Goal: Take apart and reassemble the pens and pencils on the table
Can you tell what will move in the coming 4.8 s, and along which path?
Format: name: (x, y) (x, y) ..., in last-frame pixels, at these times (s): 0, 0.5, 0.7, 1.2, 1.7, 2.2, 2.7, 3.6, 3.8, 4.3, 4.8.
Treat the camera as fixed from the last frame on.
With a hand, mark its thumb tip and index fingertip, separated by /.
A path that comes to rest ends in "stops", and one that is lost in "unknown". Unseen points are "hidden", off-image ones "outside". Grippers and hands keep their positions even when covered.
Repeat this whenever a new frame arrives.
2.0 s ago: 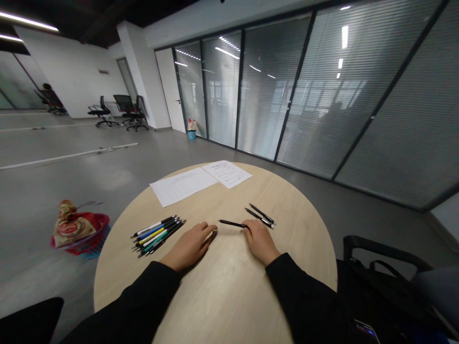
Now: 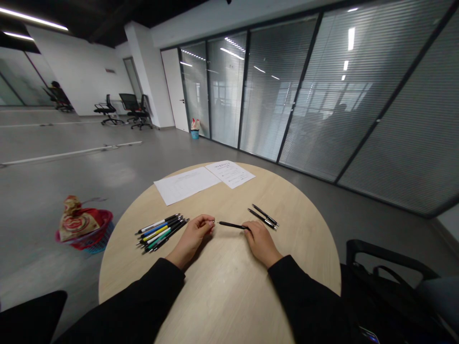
black pen: (232, 226) (231, 226) (230, 227) (230, 227) (230, 227) (230, 227) (231, 227) (226, 229) (218, 230) (221, 231) (222, 232)
left hand: (216, 223)/(214, 221) (218, 221)/(215, 233) (217, 222)/(212, 235) (217, 222)/(210, 233) (217, 222)/(213, 229) (218, 224)/(215, 231) (219, 225)/(215, 231) (216, 220)/(210, 231) (214, 218)/(210, 225) (224, 228)/(225, 228) (223, 228)/(225, 228)
right hand: (246, 230)/(241, 229) (245, 230)/(239, 229) (244, 230)/(239, 230) (244, 231)/(238, 230) (244, 231)/(239, 230) (244, 231)/(239, 231) (244, 231)/(238, 230) (239, 238)/(232, 230) (229, 252)/(219, 247) (223, 257)/(224, 263) (223, 257)/(222, 262)

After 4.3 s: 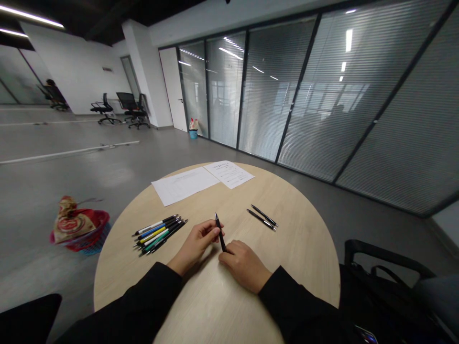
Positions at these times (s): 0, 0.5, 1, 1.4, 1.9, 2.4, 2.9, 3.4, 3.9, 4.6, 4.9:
black pen: (220, 233) (221, 233) (220, 233) (218, 232) (234, 226) (259, 218) (258, 218) (262, 220) stops
green pen with black grip: (156, 243) (156, 243) (156, 243) (156, 243) (156, 243) (156, 243) (156, 243) (151, 247) (168, 242) (229, 227) (231, 227)
black pen with clip: (169, 234) (169, 234) (169, 234) (169, 234) (169, 234) hidden hidden hidden (162, 252) (171, 242) (171, 242)
left hand: (222, 229)/(224, 230) (222, 229)/(224, 229) (222, 229)/(223, 230) (220, 227)/(220, 230) (216, 228)/(216, 222) (199, 222)/(199, 223) (183, 223)/(183, 221) (182, 223)/(187, 223) (196, 221)/(205, 213) (211, 221)/(210, 221) (216, 230)/(215, 228)
right hand: (221, 259)/(223, 265) (221, 259)/(221, 264) (221, 260)/(219, 263) (221, 261)/(216, 258) (243, 236)/(239, 233) (266, 226)/(267, 226) (261, 223)/(260, 225) (246, 232)/(245, 235) (241, 234)/(239, 238) (237, 231)/(233, 229) (242, 228)/(239, 230)

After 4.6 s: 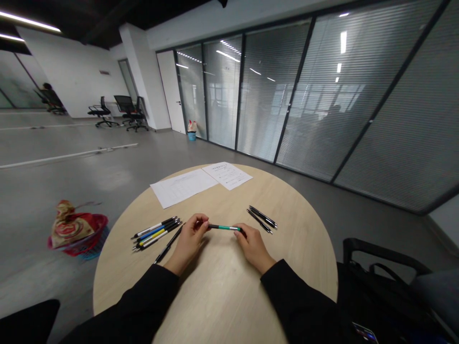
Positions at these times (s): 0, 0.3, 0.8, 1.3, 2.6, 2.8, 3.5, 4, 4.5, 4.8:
left hand: (210, 223)/(208, 222) (214, 231)/(214, 229) (216, 231)/(213, 236) (216, 230)/(212, 236) (212, 224)/(206, 241) (213, 224)/(207, 241) (216, 230)/(213, 233) (214, 227)/(212, 240) (215, 227)/(212, 237) (218, 231)/(215, 231)
right hand: (235, 232)/(231, 230) (240, 229)/(238, 230) (240, 229)/(239, 232) (241, 228)/(239, 226) (244, 224)/(241, 226) (245, 224)/(242, 227) (241, 230)/(238, 231) stops

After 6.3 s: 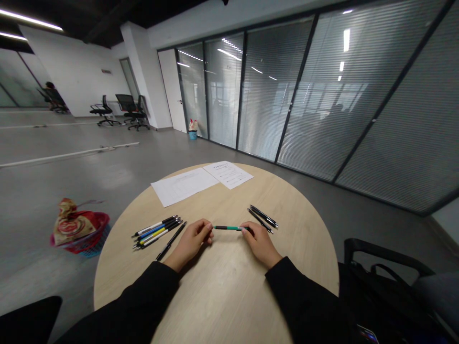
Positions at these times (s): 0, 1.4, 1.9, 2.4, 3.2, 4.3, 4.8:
green pen with black grip: (229, 227) (232, 227) (247, 215) (234, 228) (238, 223) stops
thin pen refill: hidden (214, 228) (205, 213) (219, 224) (228, 231) (229, 231) (228, 244)
left hand: (215, 225)/(212, 232) (212, 228)/(212, 232) (196, 218)/(196, 222) (210, 226)/(210, 231) (207, 229)/(206, 232) (219, 239)/(225, 229) (220, 240)/(221, 244)
right hand: (243, 230)/(239, 231) (246, 228)/(242, 229) (258, 220)/(254, 220) (244, 232)/(243, 234) (243, 235)/(242, 240) (250, 230)/(248, 232) (251, 231)/(249, 231)

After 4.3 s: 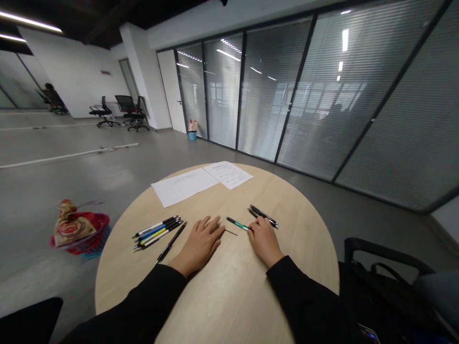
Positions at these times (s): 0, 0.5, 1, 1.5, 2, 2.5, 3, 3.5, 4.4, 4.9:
green pen with black grip: (239, 224) (239, 224) (240, 219) (238, 220) (234, 226) (233, 226) (231, 230) (234, 227) (233, 228) (231, 230)
thin pen refill: (229, 231) (228, 244) (211, 220) (213, 221) (216, 225) (215, 225) hidden hidden hidden hidden
left hand: (219, 239)/(226, 229) (221, 240)/(222, 244) (200, 227)/(205, 229) (199, 228)/(207, 227) (209, 226)/(212, 228) (210, 226)/(211, 229) (215, 228)/(214, 235) (208, 228)/(209, 232) (211, 227)/(212, 232) (212, 232)/(216, 236)
right hand: (250, 230)/(249, 231) (252, 231)/(250, 231) (252, 227)/(249, 226) (252, 227)/(248, 226) (248, 228)/(241, 226) (246, 228)/(241, 227) (243, 232)/(238, 232) stops

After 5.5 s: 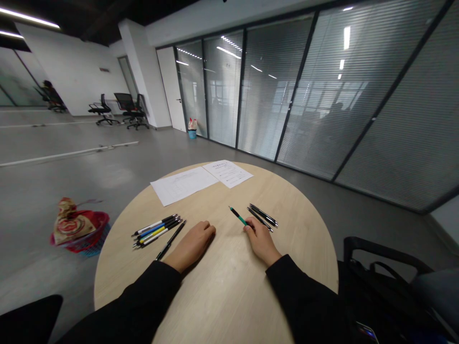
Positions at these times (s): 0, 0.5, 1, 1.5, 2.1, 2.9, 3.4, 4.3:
green pen with black grip: (240, 218) (232, 225) (230, 227) (229, 227) (230, 228) (229, 227) (227, 229) (217, 239)
left hand: (213, 234)/(214, 239) (214, 223)/(213, 229) (214, 223)/(210, 236) (215, 225)/(210, 234) (216, 227)/(213, 231) (216, 227)/(213, 229) (215, 223)/(213, 230) (217, 225)/(219, 227)
right hand: (247, 226)/(243, 225) (244, 229)/(239, 229) (242, 231)/(237, 230) (241, 231)/(235, 231) (242, 231)/(236, 230) (241, 231)/(236, 231) (239, 234)/(233, 233) (215, 268)/(215, 265)

